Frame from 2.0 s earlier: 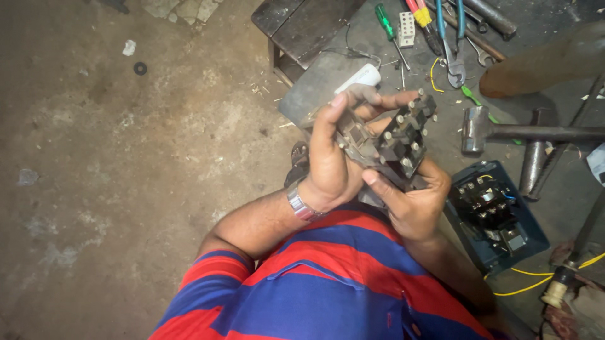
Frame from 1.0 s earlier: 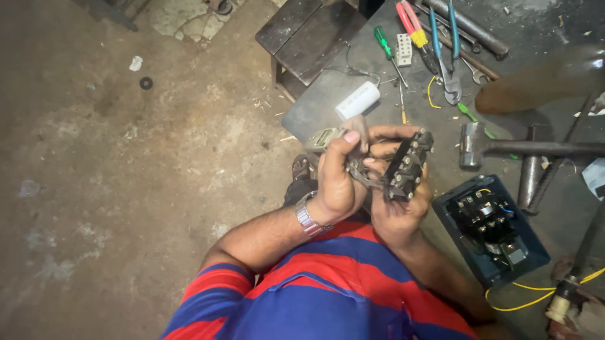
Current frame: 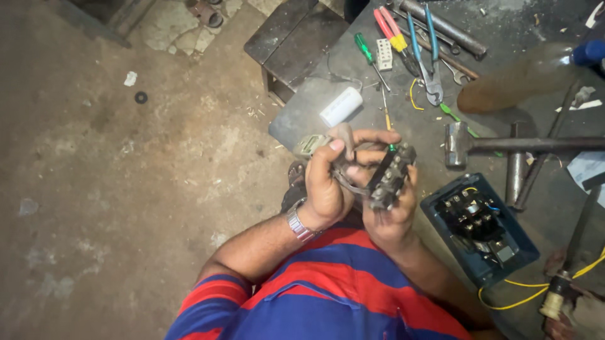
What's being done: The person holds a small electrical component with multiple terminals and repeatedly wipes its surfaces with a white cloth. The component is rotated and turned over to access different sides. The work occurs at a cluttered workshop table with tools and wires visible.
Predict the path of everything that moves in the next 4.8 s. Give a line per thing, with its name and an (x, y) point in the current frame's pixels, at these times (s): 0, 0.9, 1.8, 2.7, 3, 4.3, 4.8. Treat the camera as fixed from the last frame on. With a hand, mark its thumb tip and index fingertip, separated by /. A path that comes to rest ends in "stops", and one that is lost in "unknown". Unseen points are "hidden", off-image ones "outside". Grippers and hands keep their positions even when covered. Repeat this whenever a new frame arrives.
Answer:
black contactor block with metal terminals: (378, 175) (364, 165) (302, 140) (301, 151) (303, 157) (280, 167) (289, 162)
left hand: (336, 141)/(383, 138) (329, 120)/(382, 121) (269, 96)/(292, 114) (260, 113)/(315, 119) (261, 121)/(313, 124) (255, 121)/(307, 131) (255, 125)/(277, 139)
right hand: (360, 182)/(354, 171) (342, 181)/(338, 158) (292, 165)/(283, 142) (287, 168)/(290, 158) (285, 168)/(289, 159) (265, 173)/(254, 160) (288, 175)/(274, 156)

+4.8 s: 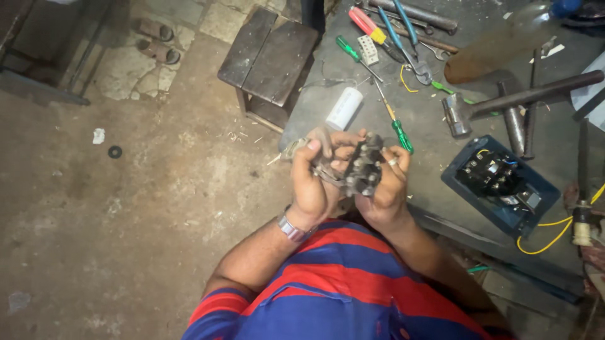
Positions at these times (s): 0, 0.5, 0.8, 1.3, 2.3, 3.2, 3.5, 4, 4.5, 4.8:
black contactor block with metal terminals: (353, 166) (355, 174) (377, 164) (456, 143) (464, 131) (438, 104) (430, 99) (436, 115) (431, 108) (434, 109)
folded grey abrasive cloth: hidden hidden hidden hidden hidden (428, 142) (419, 144) (418, 147) stops
left hand: (311, 141)/(335, 148) (321, 137)/(344, 152) (346, 129)/(362, 146) (424, 108)/(438, 124) (437, 93)/(448, 111) (408, 66)/(426, 76) (400, 66)/(417, 74) (401, 72)/(416, 80) stops
right hand: (352, 179)/(337, 164) (349, 187)/(340, 171) (374, 179)/(366, 164) (447, 165)/(441, 142) (450, 140)/(450, 125) (417, 139)/(414, 105) (408, 144)/(408, 105) (407, 144)/(410, 105) (402, 154)/(407, 111) (404, 154)/(409, 113)

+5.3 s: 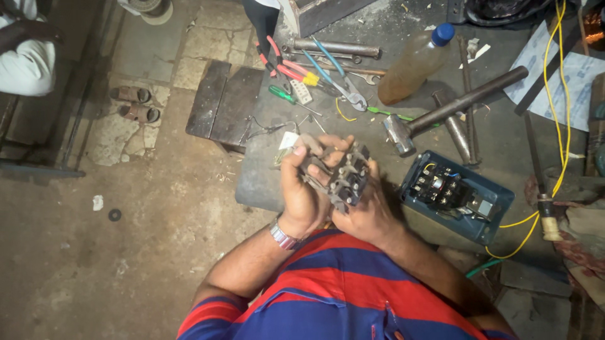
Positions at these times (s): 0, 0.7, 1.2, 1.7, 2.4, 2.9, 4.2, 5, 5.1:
black contactor block with metal terminals: (338, 175) (328, 176) (327, 176) (329, 173) (334, 178) (338, 184) (331, 186) (356, 195) (350, 187)
left hand: (294, 145)/(313, 150) (287, 147)/(307, 153) (285, 149)/(306, 155) (289, 147)/(309, 152) (296, 149)/(317, 154) (297, 153)/(317, 159) (289, 156)/(311, 162) (311, 154)/(333, 164) (311, 152)/(335, 157)
right hand: (329, 200)/(315, 173) (324, 206)/(312, 178) (325, 207)/(311, 183) (328, 206)/(313, 177) (330, 207)/(318, 181) (332, 203)/(319, 179) (320, 208)/(308, 177) (329, 205)/(320, 174) (340, 207)/(331, 179)

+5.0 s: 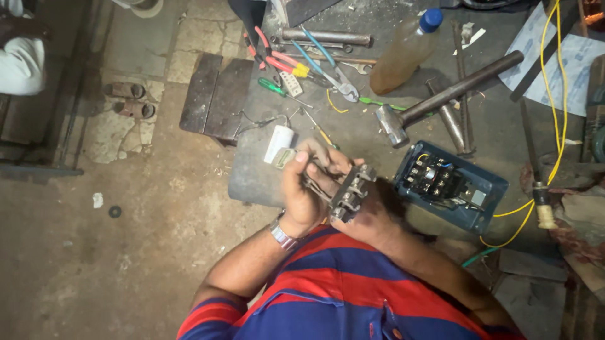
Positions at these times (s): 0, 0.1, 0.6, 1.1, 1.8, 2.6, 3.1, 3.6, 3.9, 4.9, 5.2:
black contactor block with metal terminals: (341, 189) (335, 181) (370, 187) (391, 193) (357, 169) (315, 164) (322, 171) (325, 174) (324, 175) (292, 135) (307, 141)
folded grey abrasive cloth: hidden hidden hidden hidden (358, 208) (322, 196) hidden hidden hidden (350, 184) (351, 182)
left hand: (295, 149)/(318, 159) (294, 146)/(320, 151) (329, 150)/(353, 146) (349, 157)/(364, 163) (329, 149)/(344, 151) (283, 137)/(301, 138) (282, 141)/(303, 139) (283, 138)/(303, 138) (282, 143)/(302, 141) (258, 124)/(287, 114) (254, 123)/(289, 129)
right hand: (317, 199)/(306, 168) (328, 201)/(316, 173) (353, 191)/(341, 166) (368, 213)/(362, 176) (355, 207)/(343, 173) (316, 193)/(302, 171) (317, 188)/(303, 157) (314, 187)/(296, 155) (314, 189)/(296, 156) (332, 184)/(332, 168) (321, 175)/(320, 165)

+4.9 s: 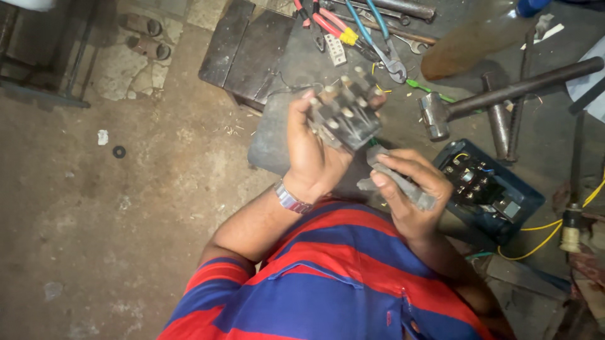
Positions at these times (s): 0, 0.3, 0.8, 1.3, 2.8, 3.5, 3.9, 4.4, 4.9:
black contactor block with metal terminals: (345, 113) (365, 124) (363, 148) (375, 165) (335, 156) (340, 152) (340, 151) (338, 156) (342, 159)
folded grey abrasive cloth: (399, 179) (401, 178) (388, 187) (387, 204) (352, 197) (349, 193) (349, 191) (349, 193) (338, 197)
left hand: (309, 93)/(344, 88) (309, 93)/(348, 107) (308, 108)/(334, 131) (326, 117)/(343, 140) (295, 112)/(308, 131) (299, 112)/(312, 131) (300, 111)/(313, 129) (302, 113)/(314, 132) (303, 115)/(313, 132)
right hand: (379, 175)/(382, 158) (369, 163)/(370, 152) (371, 165)/(373, 161) (348, 166)/(350, 162) (326, 191)/(320, 159) (335, 181)/(330, 164) (335, 184)/(329, 165) (332, 187)/(328, 168) (338, 180)/(327, 160)

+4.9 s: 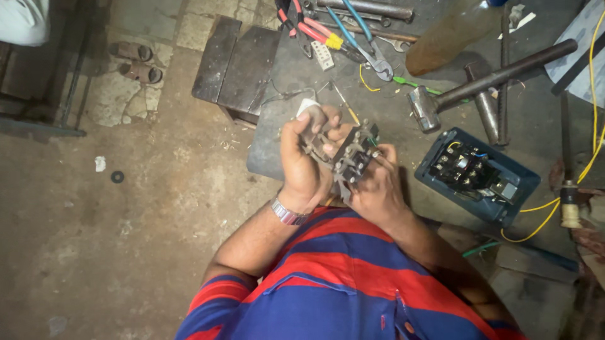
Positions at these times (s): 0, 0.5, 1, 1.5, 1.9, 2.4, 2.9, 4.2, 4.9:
black contactor block with metal terminals: (344, 153) (342, 136) (356, 137) (359, 137) (360, 146) (359, 144) (350, 147) (360, 145) (361, 150)
folded grey abrasive cloth: (344, 192) (381, 179) (380, 181) (384, 177) (372, 184) hidden hidden hidden hidden
left hand: (303, 114)/(314, 130) (301, 106)/(317, 122) (308, 107)/(326, 120) (315, 110)/(328, 122) (316, 113)/(329, 128) (310, 115)/(322, 129) (306, 113)/(318, 129) (316, 115)/(326, 130) (318, 110)/(328, 128)
right hand: (342, 176)/(330, 156) (352, 171)/(351, 159) (361, 167)/(361, 161) (351, 158)/(355, 146) (343, 160)/(336, 151) (344, 156)/(338, 140) (339, 171)/(325, 145) (353, 160)/(341, 134) (351, 171)/(339, 147)

